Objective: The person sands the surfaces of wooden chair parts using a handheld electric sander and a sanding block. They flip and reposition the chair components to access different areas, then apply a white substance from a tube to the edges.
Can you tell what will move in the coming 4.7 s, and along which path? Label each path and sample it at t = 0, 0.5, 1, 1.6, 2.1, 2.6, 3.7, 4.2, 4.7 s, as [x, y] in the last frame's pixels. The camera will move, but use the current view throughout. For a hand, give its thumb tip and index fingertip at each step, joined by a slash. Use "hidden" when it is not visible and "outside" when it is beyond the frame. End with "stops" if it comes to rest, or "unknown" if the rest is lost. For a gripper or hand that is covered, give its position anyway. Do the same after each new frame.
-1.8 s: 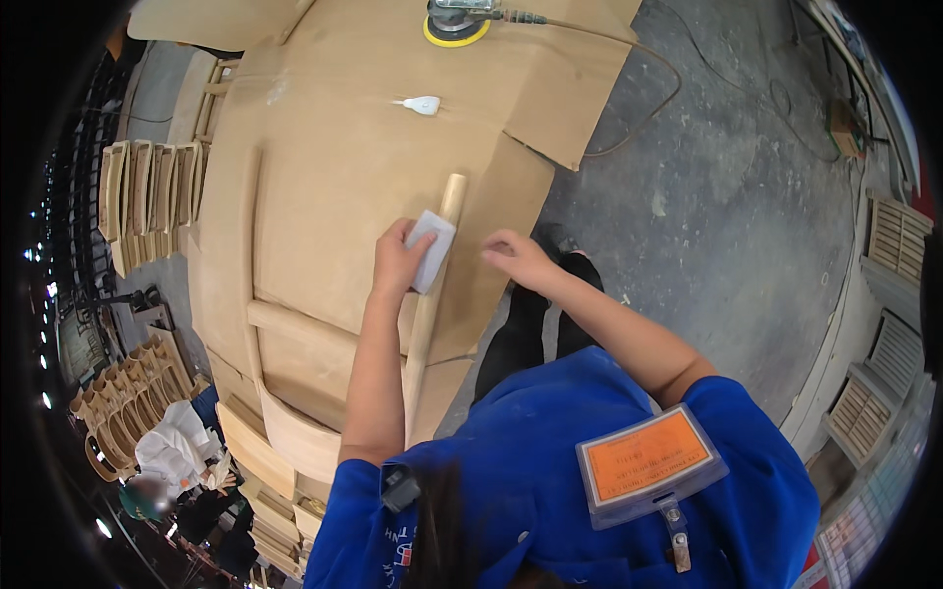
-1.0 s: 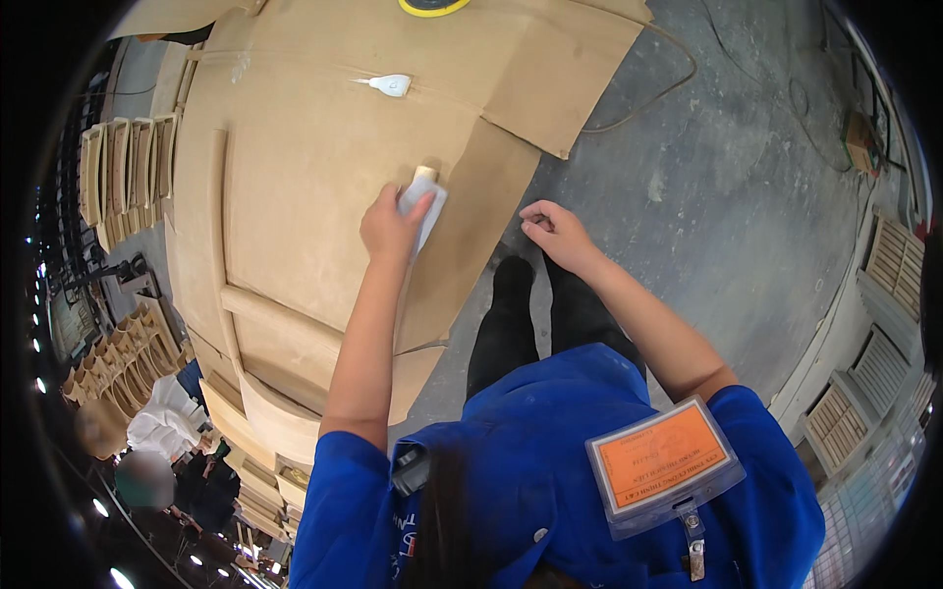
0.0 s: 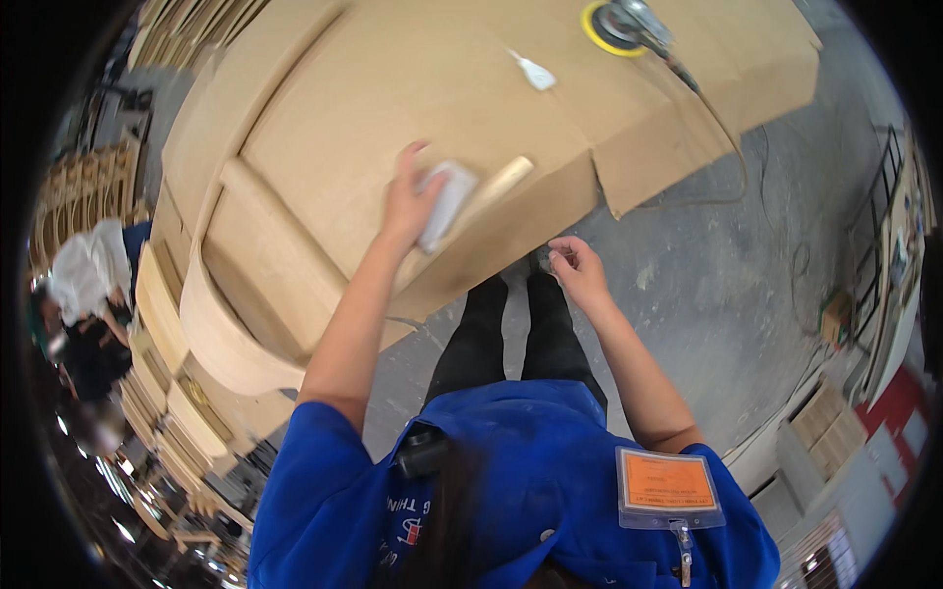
folded grey-white sandpaper: [445, 203] [474, 214] [500, 200] [350, 199] [293, 365] [219, 328] [89, 464] [124, 548] [107, 418]
wooden chair back frame: [286, 236] [286, 236] [286, 236] [286, 236] [286, 236] [309, 221] [172, 302] [190, 337] [226, 298]
orbital sander with yellow pad: [622, 25] [622, 25] [622, 25] [622, 25] [626, 24] [673, 228] [470, 261] [404, 293] [487, 167]
left hand: [444, 180]/[429, 157] [469, 238]/[464, 203] [485, 223]/[492, 194] [356, 216]/[353, 207] [279, 377]/[291, 374] [206, 340]/[214, 335] [86, 480]/[90, 476] [126, 562]/[129, 562] [95, 431]/[105, 430]
right hand: [551, 255]/[551, 245] [536, 138]/[539, 136] [531, 131]/[535, 133] [550, 118]/[553, 109] [633, 34]/outside [673, 234]/[692, 191] [490, 265]/[480, 201] [421, 295]/[391, 256] [507, 176]/[499, 119]

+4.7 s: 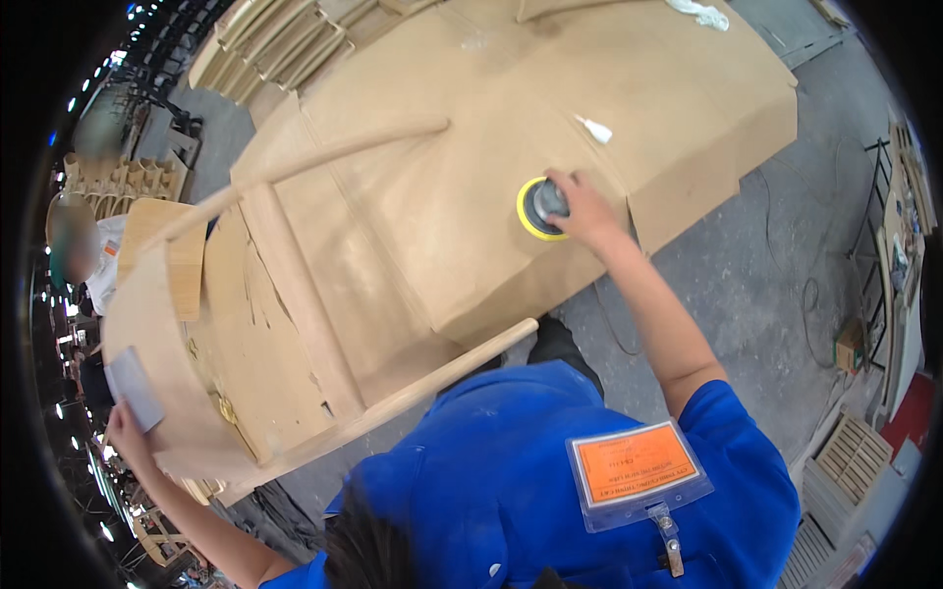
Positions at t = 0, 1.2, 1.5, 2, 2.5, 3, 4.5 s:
folded grey-white sandpaper: [136, 389] [376, 245] [438, 293] [433, 319] [328, 266] stops
wooden chair back frame: [302, 299] [350, 267] [346, 272] [340, 283] [356, 281] [348, 291] [346, 271]
orbital sander with yellow pad: [547, 206] [542, 184] [542, 184] [532, 187] [524, 280] [509, 313] [465, 349]
left hand: [119, 396]/[129, 400] [363, 245]/[356, 238] [461, 318]/[444, 304] [454, 353]/[446, 329] [370, 273]/[334, 275] [358, 282]/[329, 274] [362, 280]/[332, 271]
right hand: [558, 217]/[553, 172] [558, 194]/[556, 155] [553, 191]/[550, 154] [545, 187]/[544, 153] [543, 270]/[519, 244] [528, 316]/[500, 293] [485, 355]/[461, 325]

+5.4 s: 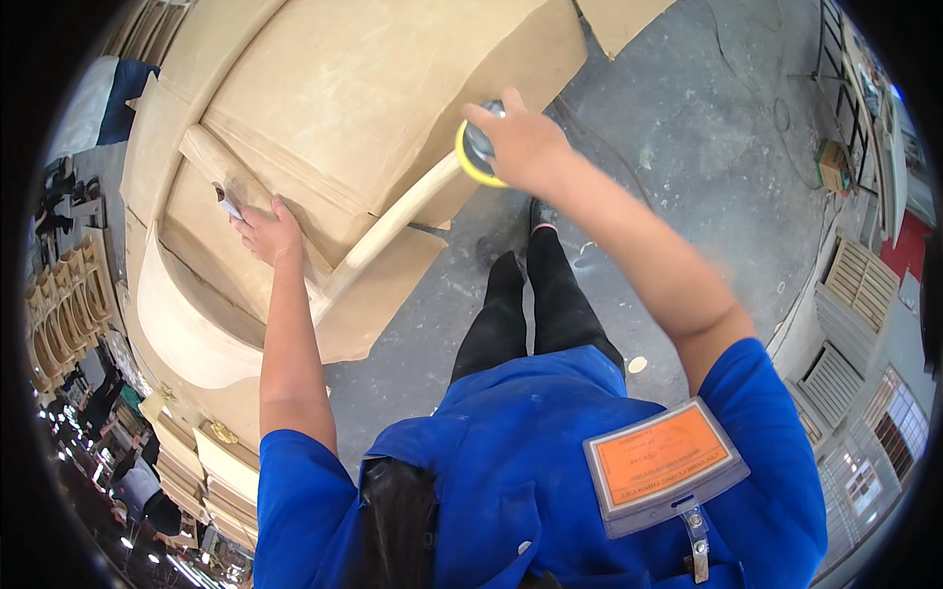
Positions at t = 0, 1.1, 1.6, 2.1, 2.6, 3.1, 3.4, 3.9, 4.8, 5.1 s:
folded grey-white sandpaper: [228, 205] [232, 203] [190, 240] [175, 366] [172, 359] stops
orbital sander with yellow pad: [483, 144] [502, 152] [475, 206] [287, 254] [233, 197] [262, 209] [284, 226] [235, 155] [320, 39] outside
left hand: [275, 199]/[238, 208] [267, 199]/[247, 201] [226, 236]/[201, 246] [192, 327]/[180, 353] [196, 335]/[185, 355] [195, 337]/[185, 355] [195, 338]/[184, 356] [193, 338]/[183, 356] [194, 343]/[182, 364] [193, 345]/[176, 366]
right hand: [497, 153]/[469, 114] [518, 158]/[492, 111] [508, 209]/[451, 170] [301, 255]/[279, 277] [240, 188]/[213, 203] [276, 199]/[252, 222] [299, 215]/[280, 250] [246, 146]/[219, 166] [337, 39]/[300, 19] outside

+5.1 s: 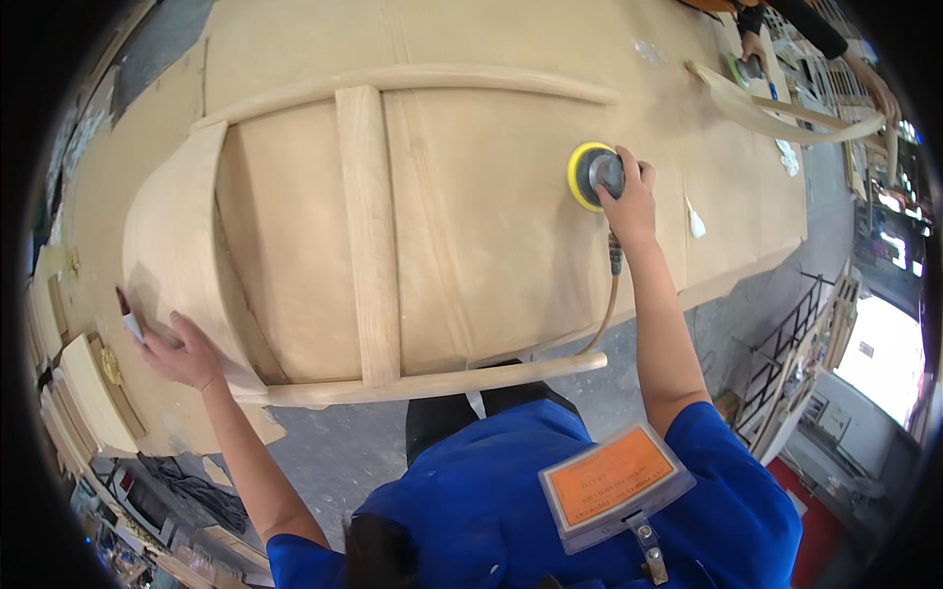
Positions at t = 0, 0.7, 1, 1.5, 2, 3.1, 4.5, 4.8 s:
folded grey-white sandpaper: [130, 317] [132, 311] [354, 277] [484, 268] [505, 294] stops
orbital sander with yellow pad: [598, 175] [604, 179] [629, 186] stops
small white glue bottle: [695, 222] [695, 222] [695, 222] [676, 234] [583, 212] [584, 223] stops
left hand: [172, 312]/[136, 318] [176, 307]/[144, 311] [340, 311]/[334, 283] [469, 283]/[455, 248] [420, 387]/[389, 372] unknown
right hand: [604, 191]/[620, 152] [623, 213]/[645, 171] [645, 214]/[657, 188] [671, 239]/[677, 226] [571, 219]/[575, 202] [522, 318]/[515, 285] [491, 346]/[485, 326] [520, 348]/[518, 329]

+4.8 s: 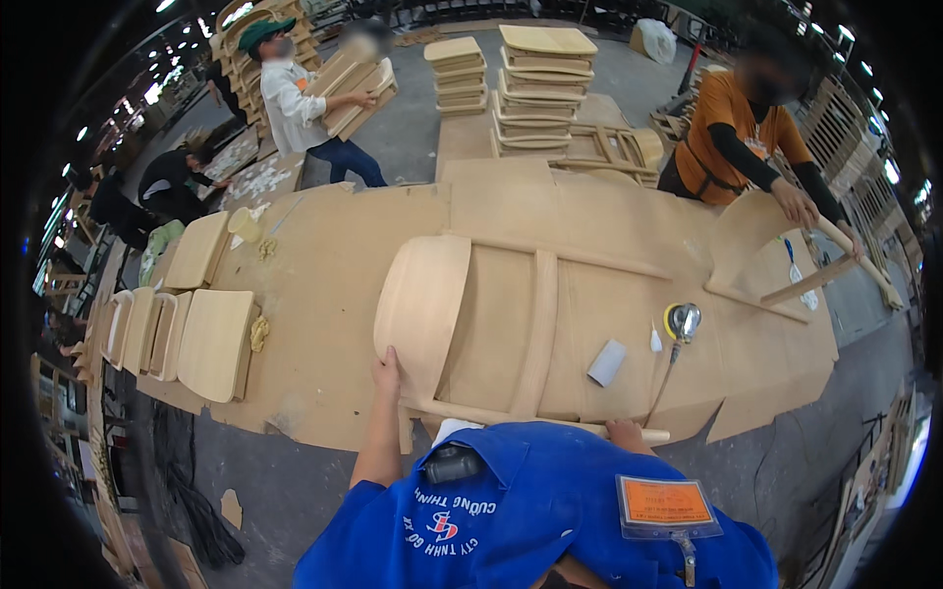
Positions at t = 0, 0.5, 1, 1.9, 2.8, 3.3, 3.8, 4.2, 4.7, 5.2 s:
wooden chair back frame: [539, 336] [460, 228] [492, 195] [481, 189] [509, 195] [502, 194] [501, 194] [503, 194] [507, 194] [519, 195]
orbital sander with yellow pad: [682, 321] [682, 321] [682, 321] [682, 321] [682, 321] [682, 321] [682, 321] [682, 321] [681, 320] [659, 317]
small white glue bottle: [656, 340] [656, 340] [656, 340] hidden [688, 317] [678, 323] [678, 324] [678, 324] [660, 340] [660, 340]
left hand: [390, 346]/[387, 346] [271, 77]/[278, 88] outside/[308, 15] [189, 44]/[210, 47] [217, 41]/[248, 45] [207, 38]/[230, 45] [210, 22]/[212, 41] [217, 14]/[218, 39] [208, 40]/[238, 47] [234, 36]/[266, 45]
right hand: [609, 439]/[608, 427] [499, 403]/[493, 378] [576, 377]/[576, 357] [618, 347]/[618, 333] [681, 308]/[681, 299] [672, 317]/[672, 309] [674, 318]/[672, 309] [674, 316]/[673, 306] [670, 316]/[685, 302] [663, 320]/[680, 302]

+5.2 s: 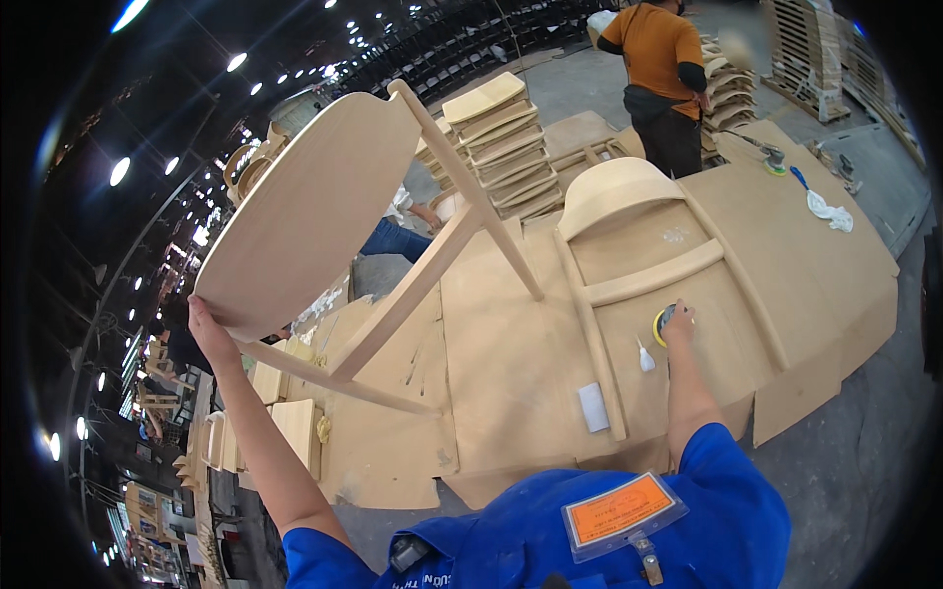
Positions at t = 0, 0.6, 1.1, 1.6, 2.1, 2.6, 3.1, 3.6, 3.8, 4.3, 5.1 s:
wooden chair back frame: [405, 294] [395, 302] [401, 293] [396, 297] [384, 312] [385, 303] [393, 299] [407, 296] [413, 293] [380, 316] [370, 340]
orbital sander with yellow pad: [672, 324] [484, 240] [250, 246] [215, 310] [219, 284] [211, 306] [262, 218] [603, 287] [665, 342] [699, 349] [661, 343]
left hand: [190, 297]/[211, 283] [192, 293]/[211, 273] [180, 302]/[212, 277] [169, 313]/[212, 276] [176, 297]/[217, 270] [176, 293]/[218, 262] [183, 280]/[215, 263] [260, 174]/[246, 164] [292, 163]/[260, 155] [166, 303]/[160, 299] [166, 404]/[152, 391]
right hand: [667, 328]/[681, 301] [499, 264]/[528, 203] [308, 256]/[279, 204] [278, 310]/[230, 302] [312, 259]/[267, 219] [297, 276]/[257, 256] [322, 208]/[315, 146] [612, 287]/[619, 237] [669, 344]/[674, 309] [701, 358]/[708, 325] [526, 301]/[527, 285]

